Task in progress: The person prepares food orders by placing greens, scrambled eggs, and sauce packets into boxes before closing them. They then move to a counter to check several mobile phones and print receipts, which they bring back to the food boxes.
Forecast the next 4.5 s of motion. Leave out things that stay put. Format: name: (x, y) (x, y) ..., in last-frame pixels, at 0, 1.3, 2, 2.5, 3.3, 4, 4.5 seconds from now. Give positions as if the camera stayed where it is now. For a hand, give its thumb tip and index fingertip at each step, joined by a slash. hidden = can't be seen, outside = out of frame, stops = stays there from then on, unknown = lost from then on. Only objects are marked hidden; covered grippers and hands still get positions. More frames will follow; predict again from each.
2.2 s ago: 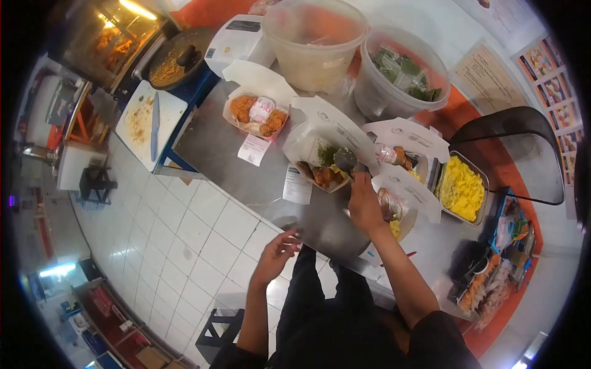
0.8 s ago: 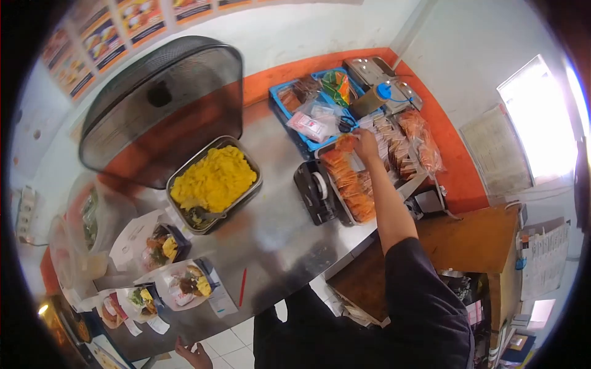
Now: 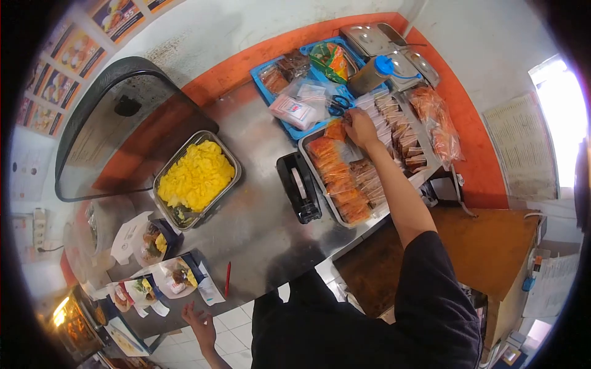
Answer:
orange sauce packet: (336, 130) (275, 224) (275, 224) (275, 224) hidden hidden hidden
clear packet of chili seasoning: hidden (364, 176) (311, 207) (269, 223) stops
red pen: (228, 279) (228, 279) (228, 279) (226, 287) (225, 296) stops
left hand: (208, 316)/(192, 302) (225, 320)/(210, 308) (223, 328)/(209, 317) (207, 315)/(202, 305) (220, 314)/(216, 303) stops
right hand: (345, 124)/(346, 119) (358, 180)/(358, 170) (310, 207)/(310, 206) (227, 284)/(225, 279) (211, 294)/(211, 295) stops

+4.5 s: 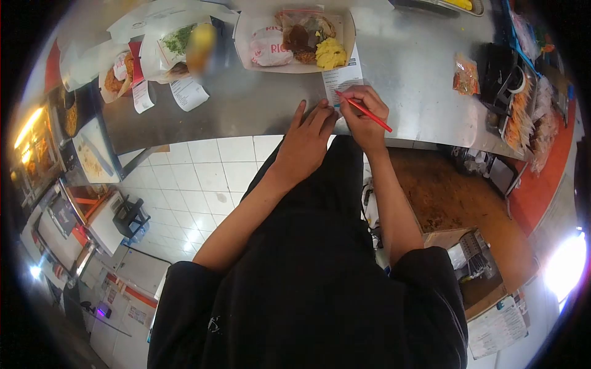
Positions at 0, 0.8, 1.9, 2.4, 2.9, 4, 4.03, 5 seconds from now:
orange Mang Katsu food box: (295, 42) (295, 42) (295, 42) (298, 39) (342, 47) (343, 42) (344, 42) (369, 34)
red pen: (365, 112) (366, 115) (366, 123) (402, 42) (392, 43) stops
white order slip with blue mark: (344, 78) (344, 80) (345, 79) (362, 98) stops
left hand: (325, 136)/(335, 115) (325, 135)/(335, 113) (324, 136)/(334, 115) (257, 61)/(240, 41) (308, 76)/(303, 29) (306, 84)/(286, 26) (309, 84)/(288, 26) (345, 66)/(351, 25)
right hand: (343, 100)/(345, 95) (343, 100)/(347, 96) (347, 108)/(352, 105) (383, 36)/(409, 25) (397, 88)/(375, 53) (365, 92)/(391, 42) (364, 90)/(392, 40) (477, 84)/(480, 78)

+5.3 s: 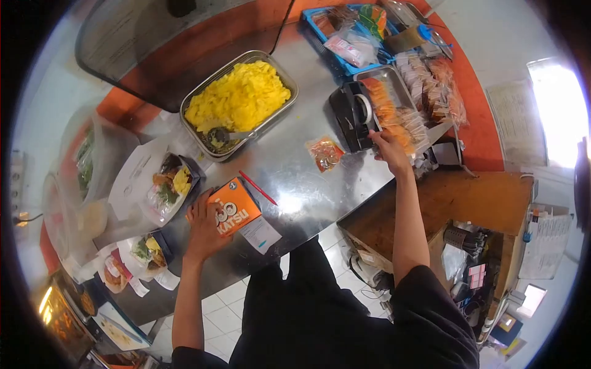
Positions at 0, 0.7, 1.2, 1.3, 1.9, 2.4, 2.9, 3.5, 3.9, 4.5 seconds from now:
orange Mang Katsu food box: (166, 187) (166, 187) (166, 187) (166, 187) (166, 187) (170, 188) (182, 186) (178, 194) (180, 196) (185, 198)
left hand: (230, 230)/(220, 209) (233, 231)/(221, 207) (236, 227)/(216, 210) (234, 227)/(216, 209) (203, 234)/(180, 222) (174, 235)/(156, 220) (188, 212)/(159, 196) (175, 215)/(150, 206) (172, 226)/(146, 213) (190, 235)/(157, 216)
right hand: (371, 133)/(368, 137) (380, 164)/(382, 166) (236, 229)/(242, 229) (236, 231)/(243, 229) (230, 224)/(237, 217) (181, 174)/(153, 169) (200, 204)/(181, 177) (184, 201)/(174, 174) (185, 205)/(173, 171) (205, 215)/(180, 173)

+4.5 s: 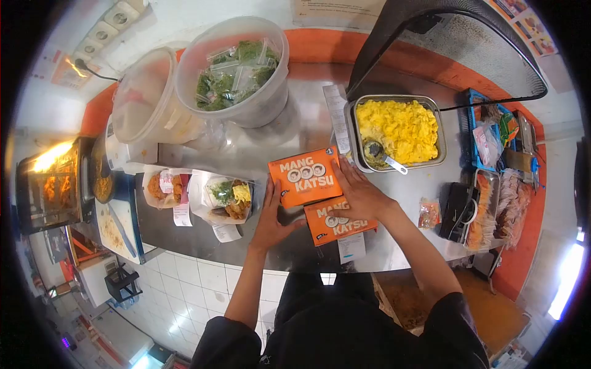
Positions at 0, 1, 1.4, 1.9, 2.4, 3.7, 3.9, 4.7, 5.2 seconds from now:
orange Mang Katsu food box: (307, 177) (302, 166) (303, 166) (312, 156) (330, 199) (335, 254) (341, 225) (353, 216) (342, 221)
white order slip with blue mark: (352, 248) (352, 248) (352, 248) (352, 248) (352, 248) (352, 248) (354, 246) (365, 238) (362, 237)
left hand: (303, 217)/(279, 179) (284, 196)/(288, 175) (304, 190)/(306, 168) (316, 185)/(314, 148) (350, 238)/(340, 200) (345, 277)/(324, 241) (345, 264)/(334, 229) (350, 247)/(354, 217) (408, 257)/(408, 248)
right hand: (331, 210)/(334, 160) (339, 183)/(322, 164) (339, 185)/(327, 169) (374, 186)/(373, 171) (464, 240)/(459, 240) (362, 267)/(371, 268) (360, 248)/(366, 251) (380, 237)/(390, 233) (431, 216)/(435, 210)

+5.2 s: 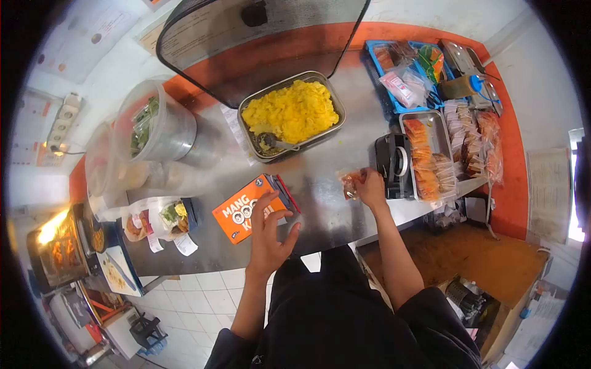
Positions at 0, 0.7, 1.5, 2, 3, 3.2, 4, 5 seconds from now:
orange Mang Katsu food box: (248, 209) (248, 209) (248, 209) (248, 209) (248, 209) (255, 210) (352, 293) (419, 359)
orange sauce packet: (351, 185) (241, 222) hidden hidden (244, 217) (251, 216) hidden hidden
clear packet of chili seasoning: (350, 184) (243, 220) (245, 215) (245, 215) (245, 215) (252, 217) (348, 307) (421, 361)
white order slip with blue mark: (278, 212) (278, 212) (278, 212) (278, 212) hidden hidden hidden (409, 355)
left hand: (296, 226)/(287, 216) (226, 240)/(216, 233) (355, 229)/(352, 221) (400, 204)/(400, 202) (220, 218)/(209, 211) (224, 216)/(219, 209) (320, 295)/(326, 283) (435, 354)/(431, 351)
right hand: (357, 181)/(361, 173) (258, 209)/(256, 195) (404, 188)/(400, 190) (400, 253)/(396, 253) (267, 190)/(283, 183) (270, 187)/(278, 179) (395, 306)/(385, 283) outside/(408, 365)

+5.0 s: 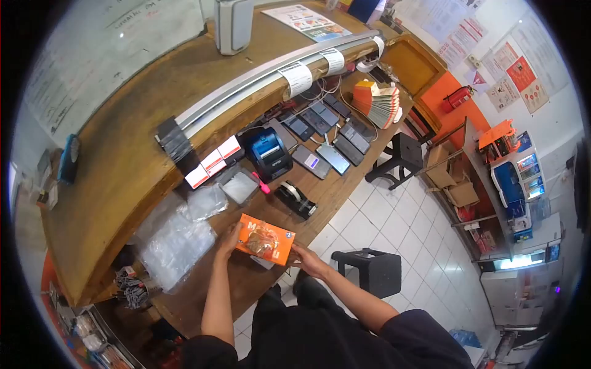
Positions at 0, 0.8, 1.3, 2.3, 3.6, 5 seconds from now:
left hand: (240, 223)/(243, 227) (306, 313)/(299, 313) (337, 304)/(327, 305) (328, 289)/(321, 292) (358, 268)/(356, 265) (323, 327)/(322, 326)
right hand: (292, 246)/(286, 244) (328, 158)/(326, 149) (336, 107)/(335, 99) (330, 104)/(332, 94) (287, 145)/(282, 137) (274, 136)/(273, 131)

